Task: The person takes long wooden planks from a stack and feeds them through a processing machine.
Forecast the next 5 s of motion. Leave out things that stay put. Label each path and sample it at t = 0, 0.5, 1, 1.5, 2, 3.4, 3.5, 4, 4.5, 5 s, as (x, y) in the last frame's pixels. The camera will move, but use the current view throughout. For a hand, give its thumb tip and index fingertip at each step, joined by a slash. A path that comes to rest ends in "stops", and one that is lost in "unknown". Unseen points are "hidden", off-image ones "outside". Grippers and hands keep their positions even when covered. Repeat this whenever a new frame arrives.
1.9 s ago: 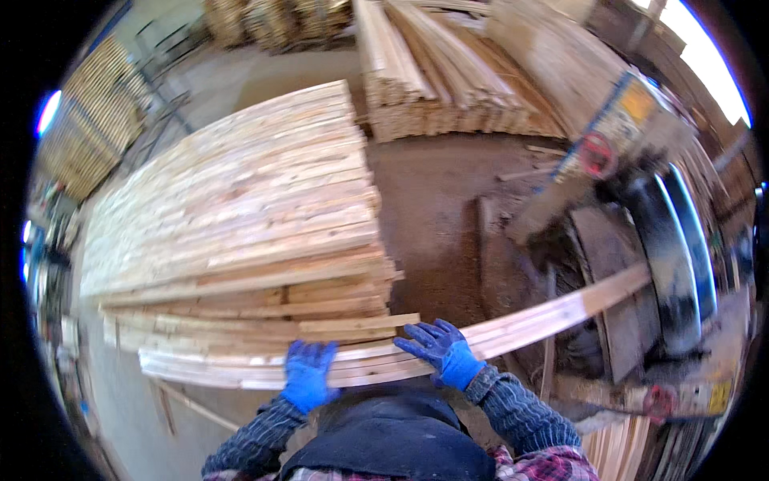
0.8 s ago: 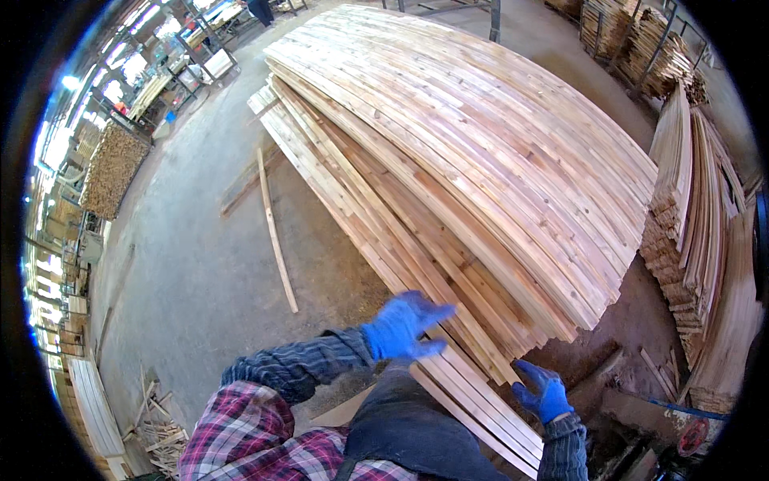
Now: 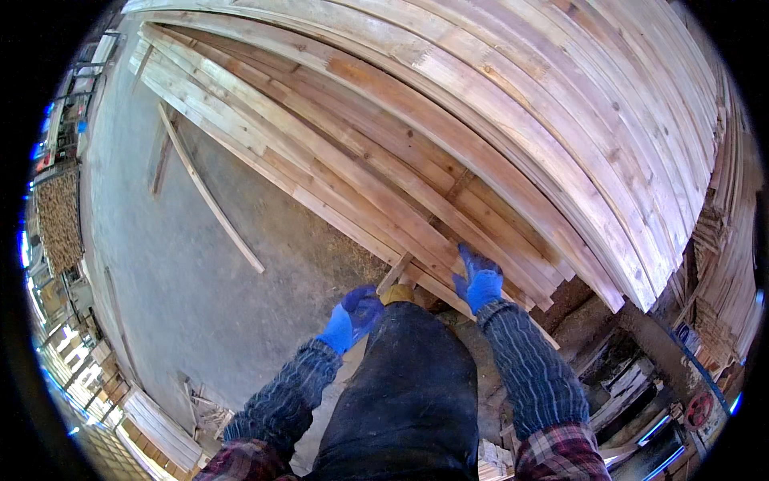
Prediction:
bundle of long pale wooden planks: (342, 162) (342, 170) (339, 163) (350, 177) (346, 175) (487, 379) (509, 389) (530, 400) (509, 398) (501, 411)
left hand: (375, 309)/(374, 289) (378, 201)/(376, 202) (380, 217)/(369, 218) (397, 215)/(384, 206) (384, 242)/(379, 236) (395, 387)/(452, 357) (441, 428)/(502, 402) (521, 453)/(570, 442) (422, 410)/(478, 385) (429, 424)/(498, 411)
right hand: (454, 280)/(464, 247) (446, 254)/(460, 205) (472, 258)/(488, 222) (454, 275)/(478, 230) (453, 270)/(467, 220) (569, 452)/(599, 443) (571, 453)/(603, 445) (553, 448)/(585, 433) (587, 444)/(606, 434) (559, 451)/(583, 440)

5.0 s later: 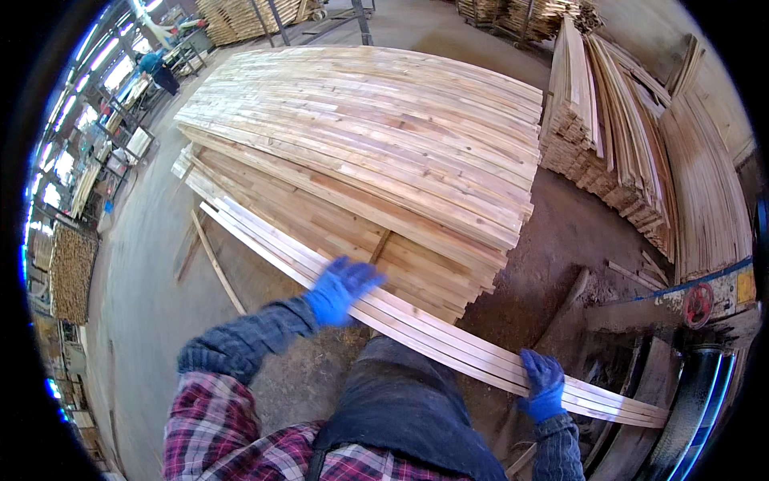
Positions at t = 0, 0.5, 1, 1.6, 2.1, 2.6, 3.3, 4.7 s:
bundle of long pale wooden planks: (418, 331) (460, 357) (550, 387) (539, 382) (622, 399) hidden hidden hidden
single long wooden plank: (294, 250) (294, 250) (294, 250) (317, 248) (307, 269) (283, 234) (316, 209) (393, 215)
left hand: (358, 322)/(384, 278) (348, 329)/(370, 292) (385, 344)/(410, 306) (376, 277)/(375, 267) (337, 270)/(329, 282) (331, 253)/(325, 254) (336, 202)/(334, 209) (320, 195)/(320, 198)
right hand: (519, 391)/(521, 353) (500, 395)/(505, 352) (488, 389)/(497, 341) (559, 386)/(562, 366) (539, 403)/(554, 393) (504, 350)/(515, 338) (542, 307)/(539, 308) (492, 297)/(518, 307)

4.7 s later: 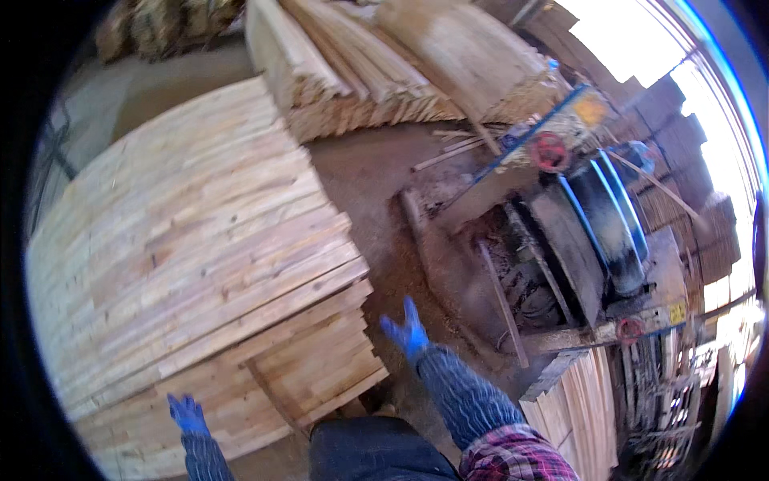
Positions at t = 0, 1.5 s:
left hand: (172, 396)/(172, 394) (482, 360)/(476, 354)
right hand: (386, 323)/(408, 301) outside

